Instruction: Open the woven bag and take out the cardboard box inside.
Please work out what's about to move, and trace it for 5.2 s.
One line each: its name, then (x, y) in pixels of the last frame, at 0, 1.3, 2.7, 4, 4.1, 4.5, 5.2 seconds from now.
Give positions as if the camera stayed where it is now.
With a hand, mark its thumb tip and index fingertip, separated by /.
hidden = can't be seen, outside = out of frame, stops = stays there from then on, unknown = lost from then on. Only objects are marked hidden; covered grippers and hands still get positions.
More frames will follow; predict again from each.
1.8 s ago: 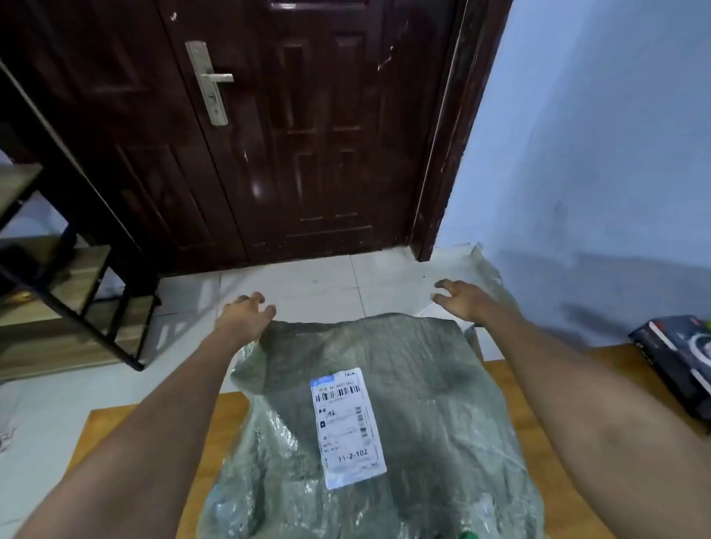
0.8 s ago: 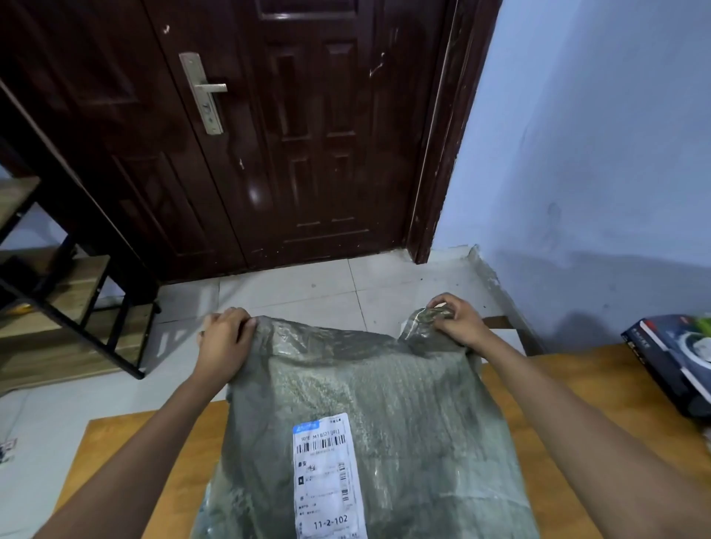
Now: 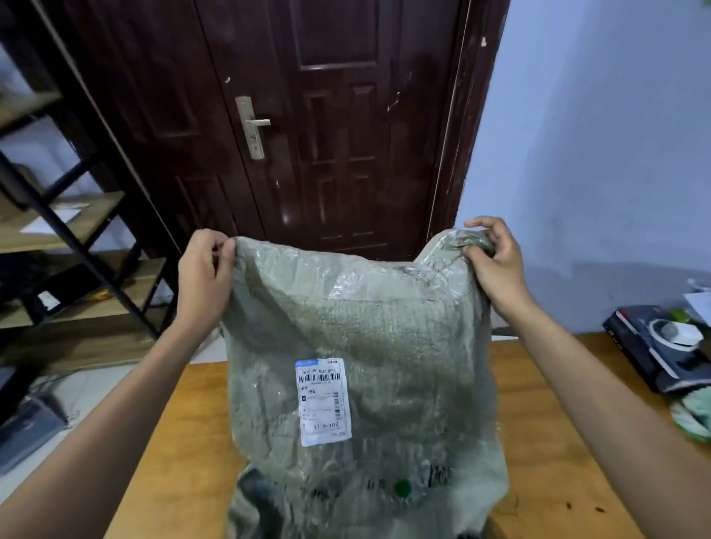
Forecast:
green woven bag: (364, 383) (340, 525) (375, 456) (397, 429) (391, 406) (395, 425) (385, 388)
left hand: (229, 242)/(230, 250) (173, 250)/(153, 250) (269, 286)/(251, 281) (394, 329)/(341, 231) (376, 366)/(334, 245) (385, 270)/(368, 215) (407, 216)/(382, 158)
right hand: (467, 250)/(464, 228) (518, 190)/(525, 193) (425, 245)/(434, 241) (383, 316)/(411, 243) (383, 294)/(406, 216) (303, 194)/(371, 69) (338, 273)/(346, 242)

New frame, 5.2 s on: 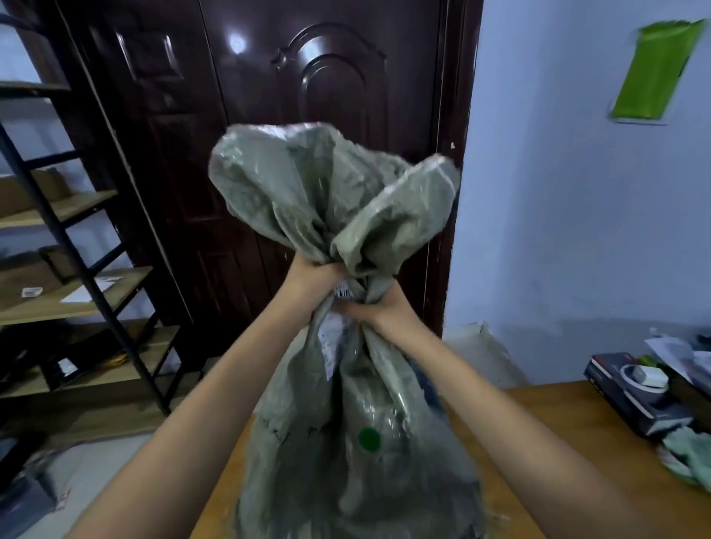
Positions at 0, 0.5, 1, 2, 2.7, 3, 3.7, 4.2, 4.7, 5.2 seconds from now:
green woven bag: (353, 350) (358, 365) (376, 376) (422, 360) (480, 364) (494, 350) (500, 386) (536, 342) (538, 368) (541, 369)
left hand: (370, 263)/(356, 232) (371, 281)/(351, 255) (378, 297)/(374, 271) (426, 392)/(422, 371) (480, 341)/(477, 314) (501, 346)/(503, 329) (507, 397)/(502, 371) (438, 433)/(416, 381) (466, 453)/(469, 459) (466, 449)/(470, 455)
right hand: (332, 304)/(337, 285) (331, 328)/(335, 300) (341, 348)/(340, 312) (413, 304)/(417, 283) (454, 350)/(463, 293) (463, 329)/(471, 288) (475, 342)/(481, 316) (559, 253)/(562, 231) (533, 295)/(532, 273) (530, 301)/(539, 275)

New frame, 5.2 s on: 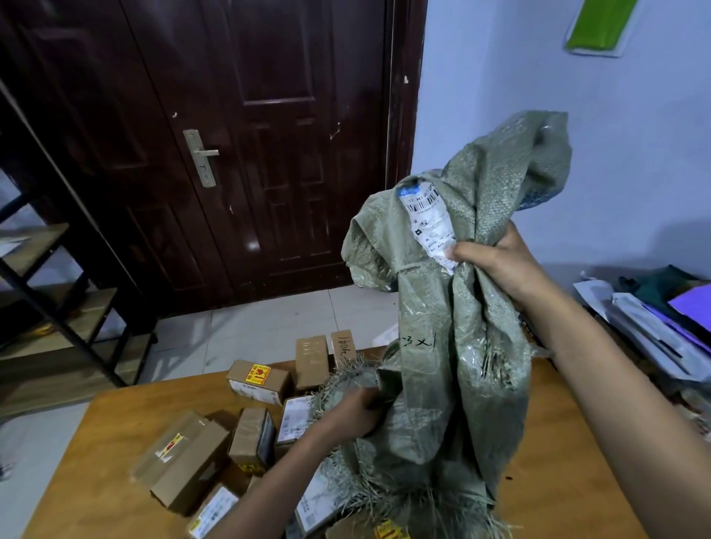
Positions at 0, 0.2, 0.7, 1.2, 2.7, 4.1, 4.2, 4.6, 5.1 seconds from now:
green woven bag: (455, 322) (458, 318) (447, 302) (463, 324) (503, 407) (522, 399) (524, 398) (526, 401) (543, 414)
small taped cardboard box with white label: hidden hidden hidden hidden (523, 413) (510, 405) (494, 394) (457, 395) (458, 400)
left hand: (387, 402)/(392, 406) (384, 395)/(390, 398) (463, 359)/(449, 333) (508, 299)/(498, 295) (562, 388)/(560, 384) (519, 422)/(483, 391) (499, 412)/(465, 377) (463, 410)/(430, 381) (462, 409)/(430, 383)
right hand: (439, 252)/(448, 222) (453, 239)/(460, 214) (433, 267)/(438, 239) (488, 286)/(491, 270) (601, 383)/(616, 354) (554, 434)/(553, 431) (541, 427)/(542, 422) (465, 428)/(458, 402) (557, 478)/(539, 455)

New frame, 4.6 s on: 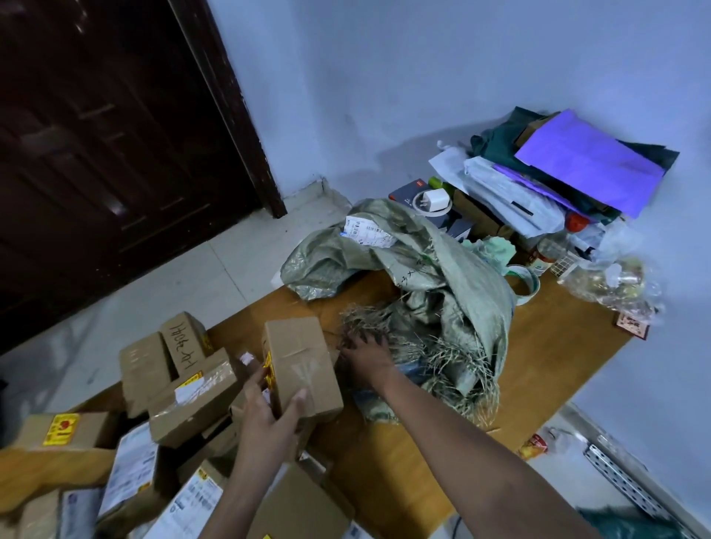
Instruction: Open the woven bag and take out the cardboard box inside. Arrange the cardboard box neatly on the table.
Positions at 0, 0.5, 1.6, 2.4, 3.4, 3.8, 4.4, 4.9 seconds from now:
green woven bag: (422, 291) (444, 300) (450, 310) outside stops
small taped cardboard box with white label: (302, 368) (307, 371) (300, 444) outside outside outside outside outside
left hand: (308, 389)/(267, 362) (309, 384)/(271, 362) (286, 460)/(275, 429) outside outside outside outside outside
right hand: (348, 371)/(337, 344) (443, 380)/(425, 362) (463, 324)/(461, 322) (159, 519)/(164, 487) outside outside outside outside

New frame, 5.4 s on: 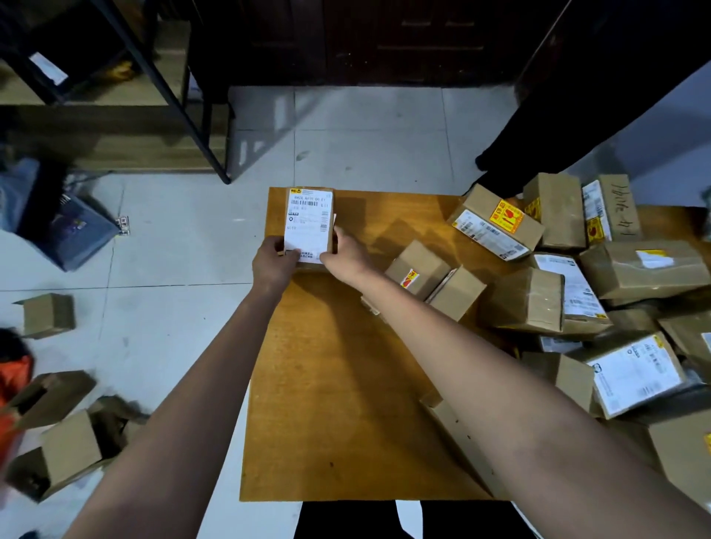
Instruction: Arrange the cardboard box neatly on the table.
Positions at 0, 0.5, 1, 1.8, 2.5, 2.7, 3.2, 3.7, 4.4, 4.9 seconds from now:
small cardboard box with yellow sticker and white label: (455, 296) (455, 296) (455, 296) (455, 283) (355, 292) (335, 294) (332, 293) (345, 335) (309, 321) (301, 312)
left hand: (295, 250)/(286, 240) (286, 244)/(275, 235) (380, 268)/(370, 249) (462, 307)/(433, 287) (337, 301)/(327, 291) (345, 294)/(344, 284) (310, 296)/(335, 288) (328, 317)/(320, 287) (305, 342)/(302, 332) (291, 324)/(289, 314)
right hand: (324, 256)/(327, 231) (319, 251)/(324, 228) (406, 257)/(417, 228) (475, 299)/(485, 277) (360, 298)/(387, 273) (338, 303)/(354, 276) (349, 300)/(361, 280) (351, 324)/(344, 278) (317, 328)/(337, 300) (312, 320)/(331, 295)

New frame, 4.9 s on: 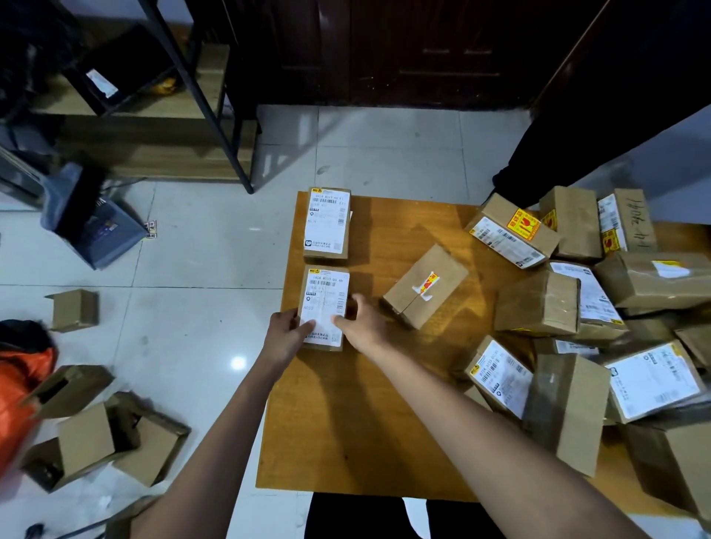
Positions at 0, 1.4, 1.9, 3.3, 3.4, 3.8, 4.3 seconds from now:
small cardboard box with torn sticker and handwriting: (425, 286) (433, 282) (442, 275) (331, 446) (326, 439) (308, 417) (304, 423)
left hand: (314, 317)/(313, 309) (426, 313)/(400, 279) (431, 296)/(413, 286) (312, 410)/(309, 398) (311, 405)/(309, 392) (301, 385)/(305, 378) (300, 377)/(288, 359)
right hand: (334, 315)/(353, 293) (449, 296)/(461, 285) (452, 283)/(455, 282) (340, 408)/(357, 382) (336, 404)/(358, 377) (330, 382)/(349, 360) (347, 379)/(365, 358)

